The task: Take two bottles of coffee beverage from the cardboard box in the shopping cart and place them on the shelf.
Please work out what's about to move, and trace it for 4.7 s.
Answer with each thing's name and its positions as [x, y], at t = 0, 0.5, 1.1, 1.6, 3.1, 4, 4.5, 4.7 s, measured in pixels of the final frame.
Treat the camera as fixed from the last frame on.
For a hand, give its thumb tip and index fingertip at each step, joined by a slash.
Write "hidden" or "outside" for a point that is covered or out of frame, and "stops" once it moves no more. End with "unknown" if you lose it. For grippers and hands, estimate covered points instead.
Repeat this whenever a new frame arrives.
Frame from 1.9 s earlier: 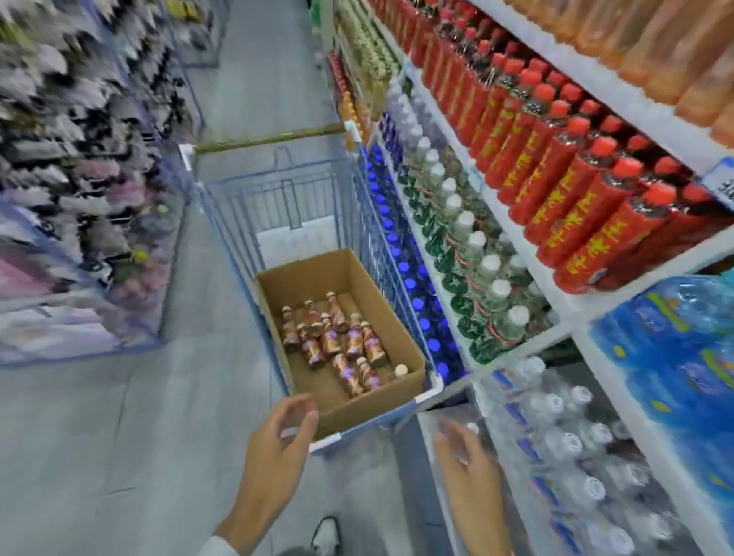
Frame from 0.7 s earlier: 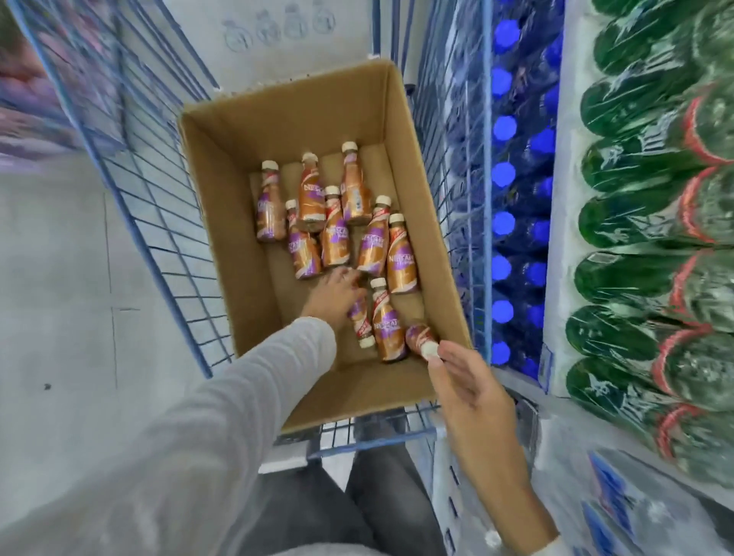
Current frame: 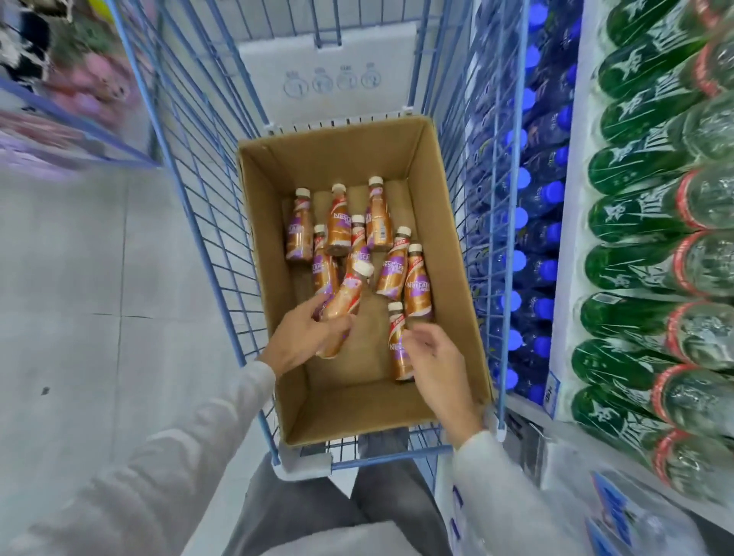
purple-label Nescafe coffee bottle: [343, 307] [293, 340] [268, 358] outside hidden hidden hidden hidden
purple-label Nescafe coffee bottle: [393, 265] [396, 257] [383, 283] outside hidden hidden hidden hidden
left hand: [355, 314]/[340, 296] [298, 337]/[298, 326] [278, 349]/[285, 333] outside unknown
right hand: [403, 328]/[404, 321] [375, 274]/[407, 265] [360, 287]/[395, 282] outside unknown

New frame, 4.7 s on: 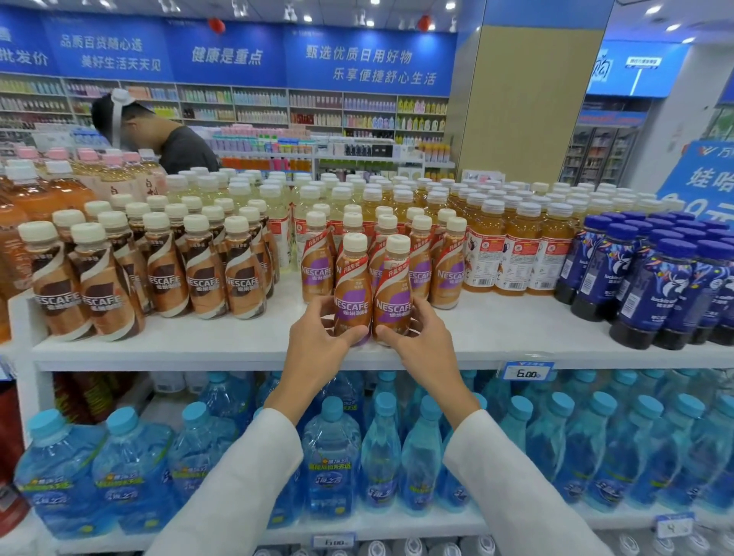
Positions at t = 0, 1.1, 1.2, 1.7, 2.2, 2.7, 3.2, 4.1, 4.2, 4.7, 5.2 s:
purple-label Nescafe coffee bottle: [352, 289] [312, 271] stops
purple-label Nescafe coffee bottle: [393, 290] [348, 272] stops
left hand: [367, 326]/[340, 299] [328, 304]/[300, 282] [328, 303]/[299, 281] [329, 302]/[300, 280] [314, 331]/[285, 307] outside outside outside outside outside outside
right hand: [377, 327]/[397, 296] [334, 305]/[360, 277] [335, 305]/[362, 278] [336, 305]/[369, 277] [360, 343]/[376, 316] outside/[312, 527] outside outside outside outside outside

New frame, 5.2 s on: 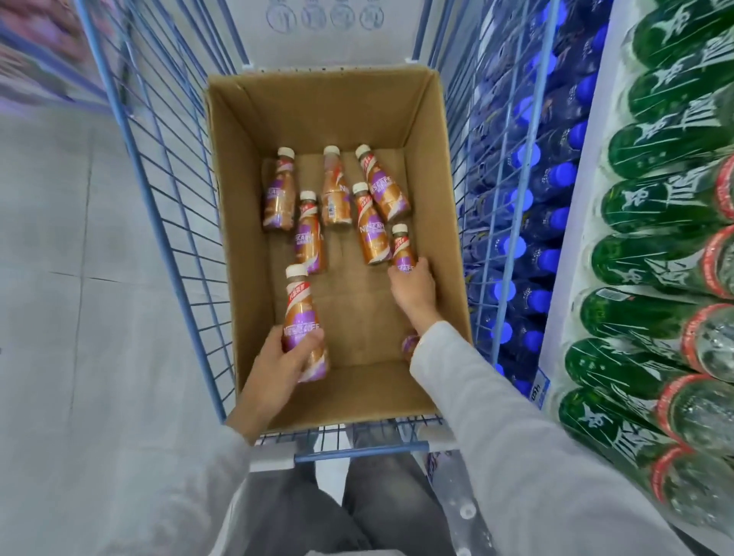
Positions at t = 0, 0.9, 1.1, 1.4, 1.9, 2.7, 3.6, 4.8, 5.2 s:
purple-label Nescafe coffee bottle: [303, 324] [274, 392] [281, 521] hidden hidden hidden hidden hidden hidden
purple-label Nescafe coffee bottle: [404, 258] [390, 301] [436, 377] outside hidden hidden hidden hidden hidden
left hand: [322, 328]/[309, 328] [297, 393]/[289, 369] [329, 511]/[321, 450] outside unknown
right hand: [392, 267]/[408, 262] [361, 325]/[403, 311] [401, 452]/[464, 411] unknown

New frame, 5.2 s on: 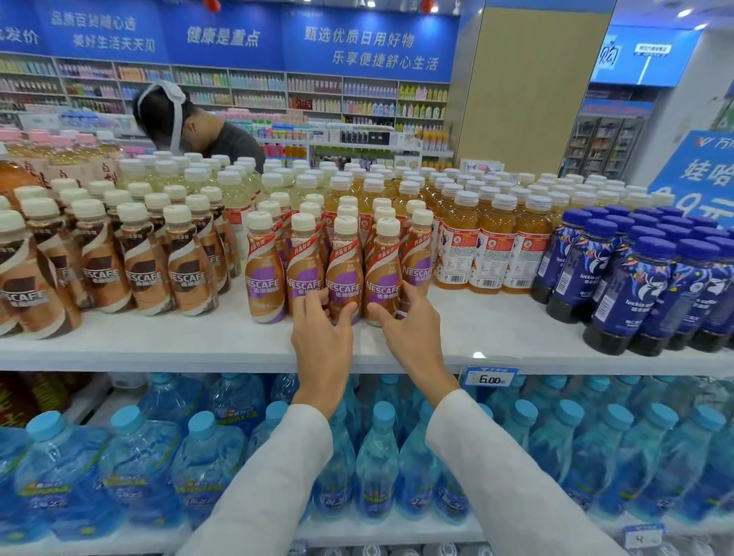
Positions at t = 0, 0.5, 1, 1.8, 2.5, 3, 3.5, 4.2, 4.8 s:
left hand: [352, 303]/[330, 293] [354, 306]/[329, 292] [307, 385]/[296, 368] outside unknown
right hand: [369, 302]/[392, 279] [370, 308]/[397, 281] [363, 396]/[368, 360] outside outside outside outside outside outside

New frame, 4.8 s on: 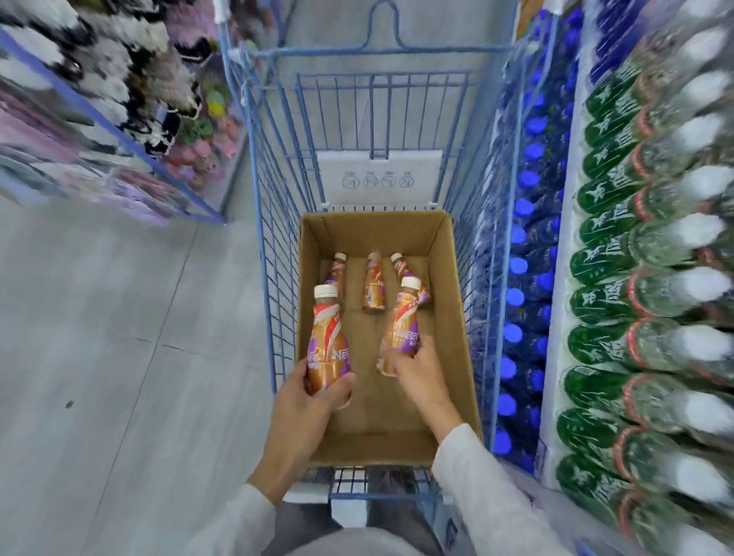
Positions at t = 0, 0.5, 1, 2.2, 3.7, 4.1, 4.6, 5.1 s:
purple-label Nescafe coffee bottle: [328, 346] [409, 443] outside hidden hidden hidden hidden hidden
purple-label Nescafe coffee bottle: [401, 327] [520, 477] outside hidden hidden hidden hidden hidden
left hand: [352, 374]/[325, 354] [430, 545]/[416, 487] unknown
right hand: [382, 342]/[405, 330] [468, 541]/[521, 495] outside unknown

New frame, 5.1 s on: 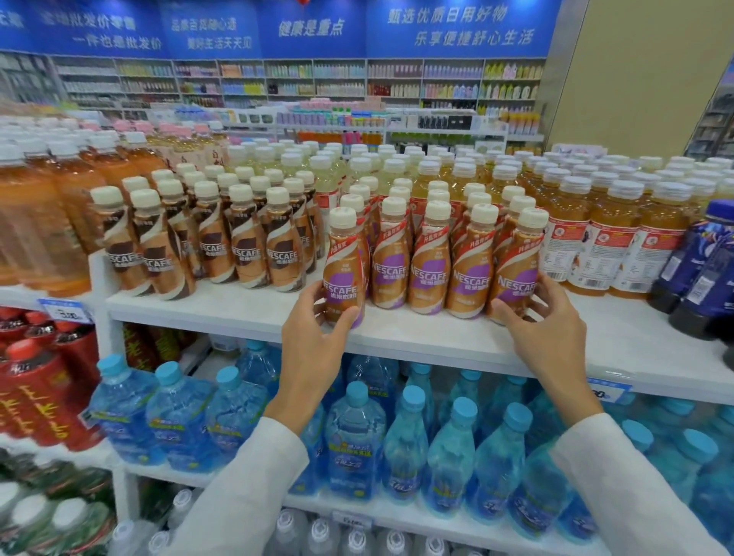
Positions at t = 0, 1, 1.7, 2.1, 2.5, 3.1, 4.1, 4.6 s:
left hand: [356, 306]/[329, 279] [352, 324]/[321, 300] outside outside outside outside outside outside
right hand: [493, 298]/[532, 268] [501, 321]/[531, 292] outside outside outside outside outside outside

